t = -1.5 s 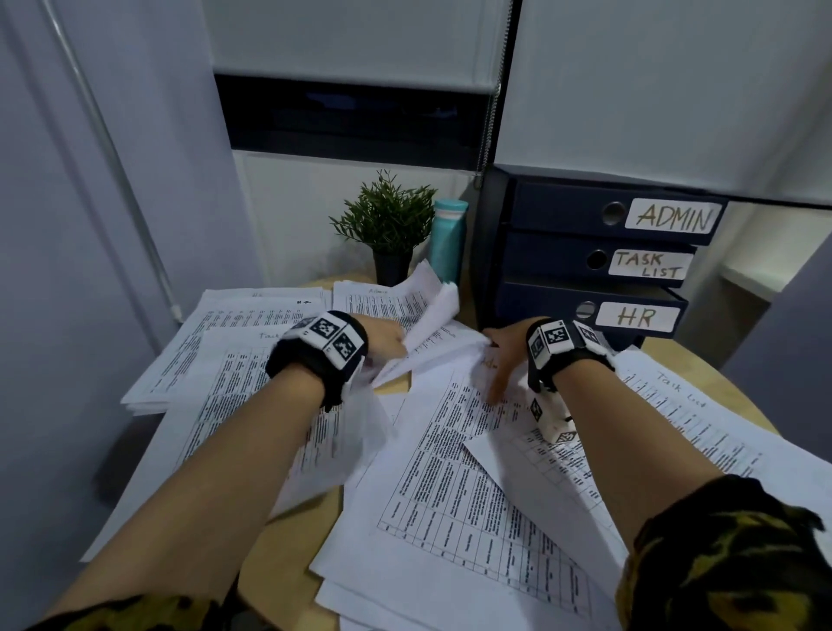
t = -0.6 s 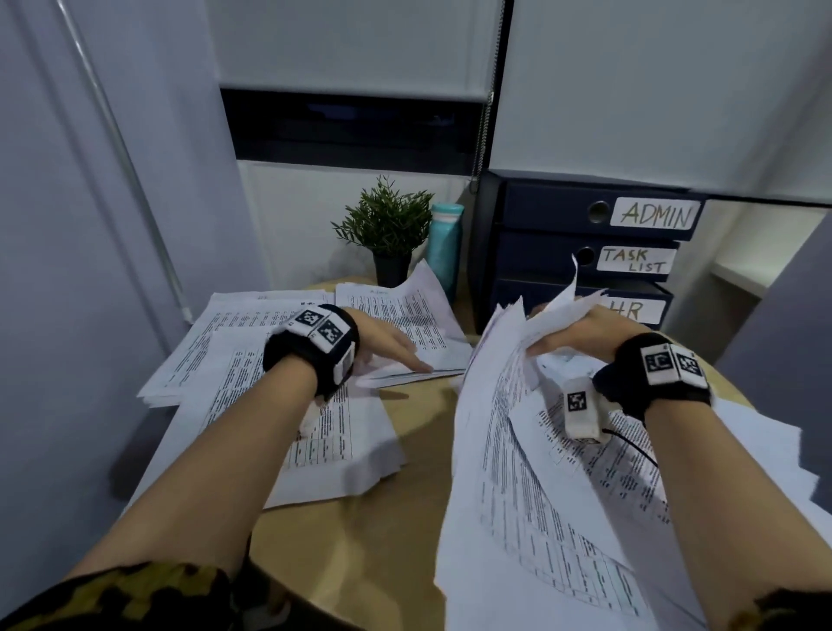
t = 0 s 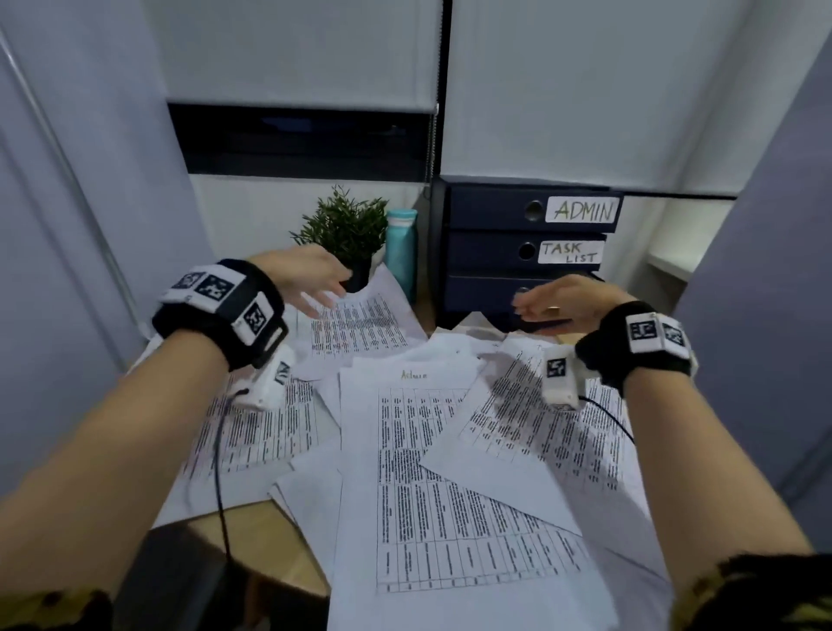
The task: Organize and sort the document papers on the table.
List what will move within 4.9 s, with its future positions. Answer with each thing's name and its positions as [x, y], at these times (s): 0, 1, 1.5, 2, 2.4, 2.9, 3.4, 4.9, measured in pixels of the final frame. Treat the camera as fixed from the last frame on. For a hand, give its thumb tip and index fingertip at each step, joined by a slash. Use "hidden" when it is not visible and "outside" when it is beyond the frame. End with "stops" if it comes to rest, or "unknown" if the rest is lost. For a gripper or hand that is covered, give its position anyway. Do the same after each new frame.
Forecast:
bunch of printed sheets headed HR: hidden [333, 501] [333, 501] [333, 501] [333, 501] [400, 461] [384, 385] [362, 327]
bunch of printed sheets headed Admin: [435, 481] [464, 504] [448, 493] [450, 503] [468, 511] [472, 508] [467, 498] [412, 423]
printed sheet headed Task list: [546, 436] [546, 436] [546, 436] [546, 436] [552, 478] [552, 475] [553, 469] [524, 449]
left hand: [346, 276]/[345, 280] [397, 398]/[417, 354] [385, 370]/[399, 359] [422, 335]/[428, 357] [413, 353]/[398, 371] [454, 400]/[430, 396] [355, 355]/[356, 350] [340, 277]/[353, 262]
right hand: [526, 306]/[514, 306] [476, 386]/[448, 355] [447, 359]/[431, 350] [478, 376]/[469, 381] [511, 377]/[506, 384] [510, 370]/[518, 365] [507, 359]/[510, 359] [461, 308]/[459, 303]

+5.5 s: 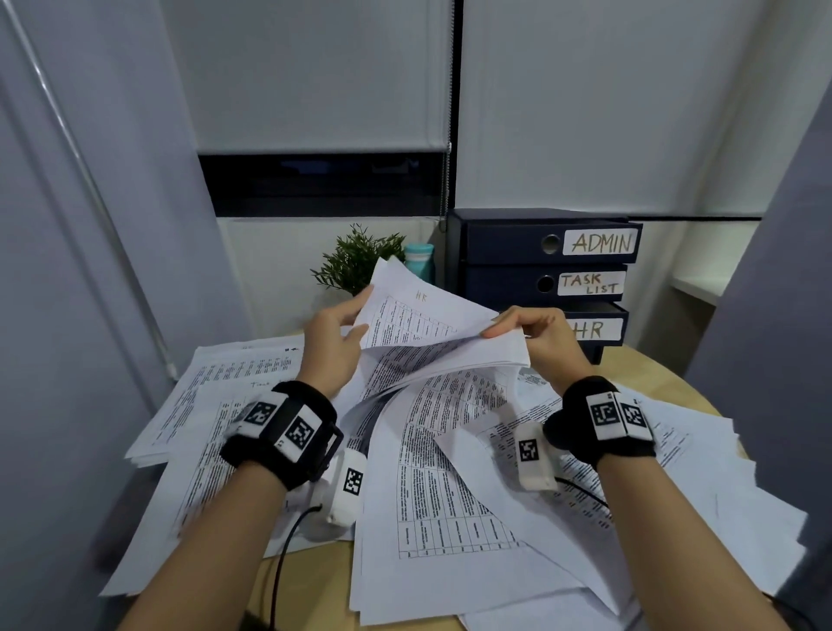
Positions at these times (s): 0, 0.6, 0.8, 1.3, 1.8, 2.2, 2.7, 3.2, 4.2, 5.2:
bunch of printed sheets headed HR: [397, 358] [399, 362] [398, 362] [397, 356] [400, 352] [405, 356] [415, 344] [419, 371] [392, 368] [383, 359]
bunch of printed sheets headed Admin: [435, 468] [437, 467] [436, 467] [436, 469] [436, 466] [437, 464] [436, 469] [440, 474] [439, 446] [436, 454]
left hand: [363, 326]/[365, 284] [393, 334]/[403, 328] [407, 326]/[402, 335] [383, 321]/[380, 281] [379, 304]/[383, 274] [392, 319]/[404, 304] [422, 363]/[410, 312] [430, 379]/[431, 365] [432, 333]/[437, 320] [408, 324]/[411, 314]
right hand: [484, 347]/[484, 336] [484, 347]/[486, 336] [485, 348]/[485, 337] [485, 347]/[486, 335] [484, 346]/[485, 335] [486, 346]/[486, 333] [493, 351]/[494, 341] [498, 355]/[501, 345] [493, 326]/[497, 295] [476, 331]/[483, 279]

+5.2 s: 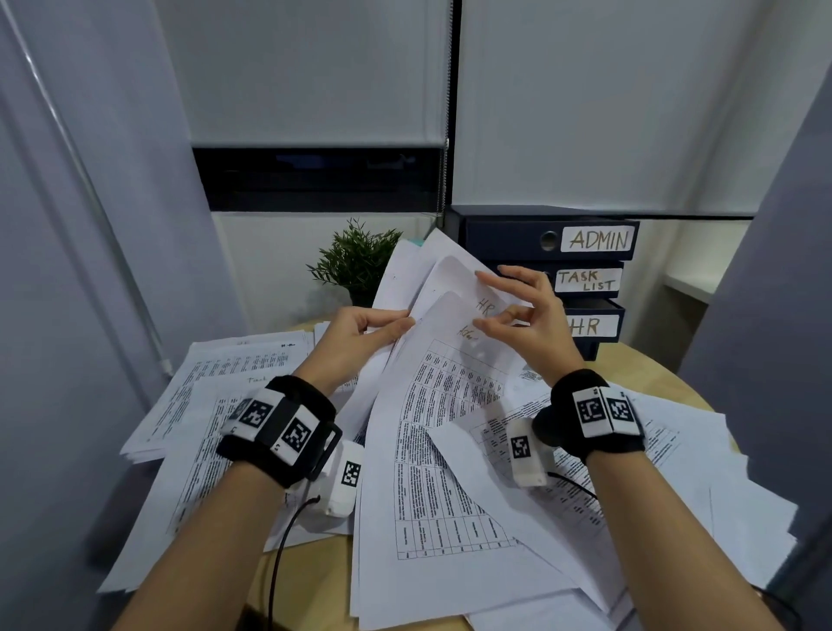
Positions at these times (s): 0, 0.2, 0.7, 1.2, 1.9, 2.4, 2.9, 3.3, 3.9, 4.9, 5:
bunch of printed sheets headed HR: [383, 354] [385, 354] [395, 350] [400, 346] [406, 337] [407, 344] [410, 350] [404, 337] [400, 370] stops
bunch of printed sheets headed Admin: [435, 449] [438, 449] [442, 457] [448, 462] [450, 469] [452, 473] [459, 479] [473, 474] [485, 494] [478, 498] [478, 501]
left hand: [407, 319]/[410, 309] [405, 313]/[412, 311] [417, 307]/[418, 325] [416, 317]/[401, 339] [418, 342]/[413, 302] [439, 328]/[429, 299] [427, 338]/[418, 345] [403, 315]/[397, 261] [424, 327]/[428, 300] [439, 333]/[440, 308] [439, 351]/[442, 308]
right hand: [475, 326]/[482, 275] [480, 325]/[488, 278] [486, 334]/[490, 320] [495, 324]/[493, 310] [491, 345]/[494, 335] [488, 354]/[509, 355] [484, 308]/[484, 289] [482, 323]/[504, 294] [485, 314]/[493, 274] [466, 317]/[477, 278] [463, 320]/[474, 290]

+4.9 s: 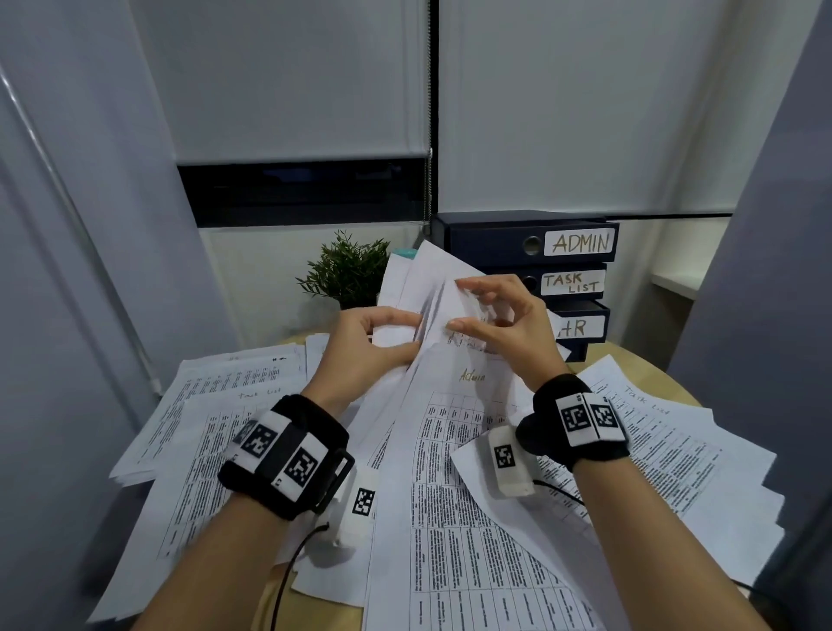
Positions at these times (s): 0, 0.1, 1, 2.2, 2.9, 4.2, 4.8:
bunch of printed sheets headed HR: [390, 377] [390, 384] [350, 250] [398, 247] [407, 300] [414, 289] [60, 285]
bunch of printed sheets headed Admin: [462, 507] [461, 510] [395, 484] stops
left hand: [426, 342]/[425, 317] [427, 360]/[427, 318] [303, 176]/[306, 189] [265, 193]/[280, 198] [350, 238]/[321, 238] [398, 282]/[387, 274] [91, 321]/[93, 318]
right hand: [452, 325]/[461, 286] [449, 328]/[459, 298] [449, 397]/[463, 378] [537, 188]/[524, 199] [525, 234]/[483, 239] [470, 270]/[467, 259] [189, 441]/[241, 404]

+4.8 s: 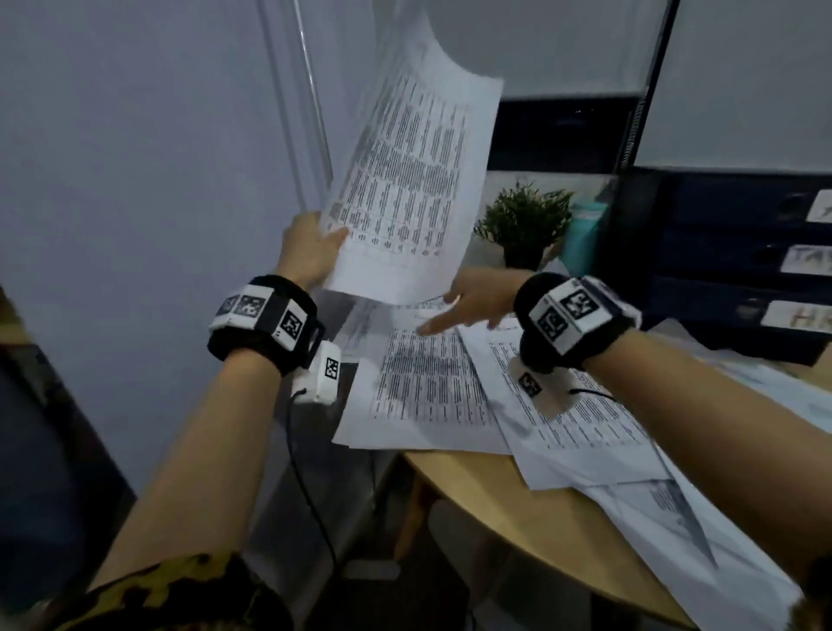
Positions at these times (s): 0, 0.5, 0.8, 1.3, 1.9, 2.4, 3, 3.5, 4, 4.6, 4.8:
bunch of printed sheets headed HR: [410, 169] [361, 186] [353, 147] [413, 281] [404, 308] [435, 302] stops
bunch of printed sheets headed Admin: [559, 403] [559, 403] [559, 403] [559, 403] [559, 403] [559, 403] [559, 403] [614, 397] [616, 399] [634, 392] [642, 366]
printed sheet headed Task list: [804, 484] [804, 484] [804, 484] [804, 484] [804, 484] [804, 484] [804, 484] [790, 477] [781, 477] [740, 506] [717, 496]
stack of printed sheets headed Task list: [422, 377] [408, 350] [478, 312] [522, 305] [470, 321] [446, 362] stops
left hand: [347, 224]/[343, 223] [314, 245]/[312, 248] [305, 222]/[305, 221] [364, 291]/[358, 289] [388, 291]/[366, 301] [444, 246]/[394, 224] [493, 306]/[493, 305] [560, 359]/[570, 354] [567, 361]/[568, 357] [621, 413]/[622, 393] [602, 406]/[604, 367]
right hand: [411, 333]/[439, 317] [380, 412]/[400, 410] [506, 288]/[505, 304] [575, 265]/[575, 274] [450, 298]/[458, 301] [602, 229]/[616, 259] outside [817, 452]/outside [808, 454]/outside [753, 448]/[695, 391] [764, 373]/[753, 356]

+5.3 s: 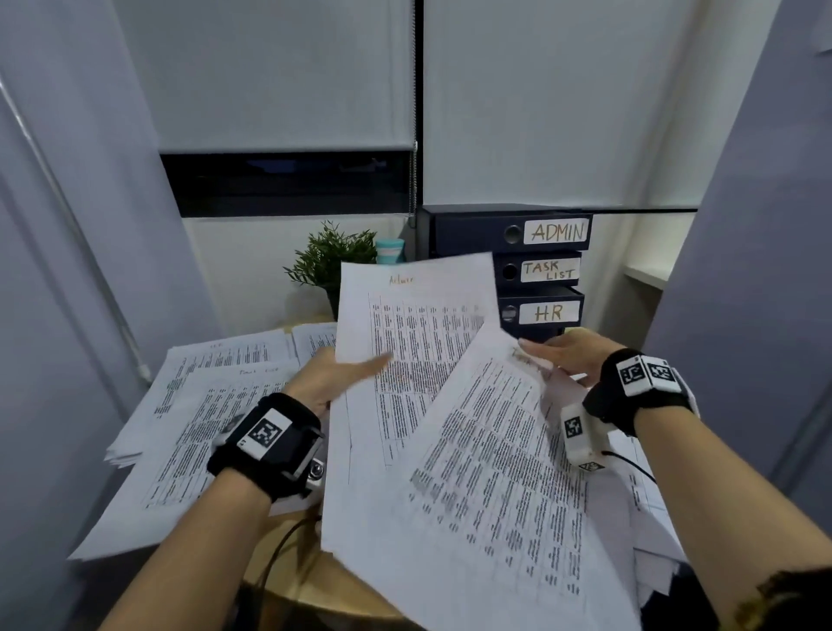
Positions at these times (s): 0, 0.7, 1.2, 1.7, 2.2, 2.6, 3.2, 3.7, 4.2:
bunch of printed sheets headed Admin: [419, 371] [419, 337] [395, 308] [390, 328] [307, 223] [345, 257] [323, 257] [266, 227] [278, 236]
printed sheet headed Task list: [494, 475] [476, 485] [471, 459] [443, 469] [439, 479] stops
loose bunch of printed Task list sheets: hidden hidden hidden hidden [562, 444] [576, 414] [542, 316] [524, 206] [424, 458]
left hand: [396, 353]/[386, 347] [360, 312]/[343, 305] [298, 247]/[308, 281] [347, 306]/[335, 296] [230, 143]/[229, 163] [302, 217]/[290, 211] [270, 230]/[261, 222] [208, 205]/[188, 183] [209, 215]/[192, 197]
right hand: [514, 339]/[536, 364] [511, 374]/[497, 378] [480, 365]/[471, 343] [453, 367]/[463, 329] [480, 321]/[479, 324] [591, 383]/[597, 365] [573, 295]/[587, 294] [599, 94]/[580, 115] [399, 364]/[401, 345]

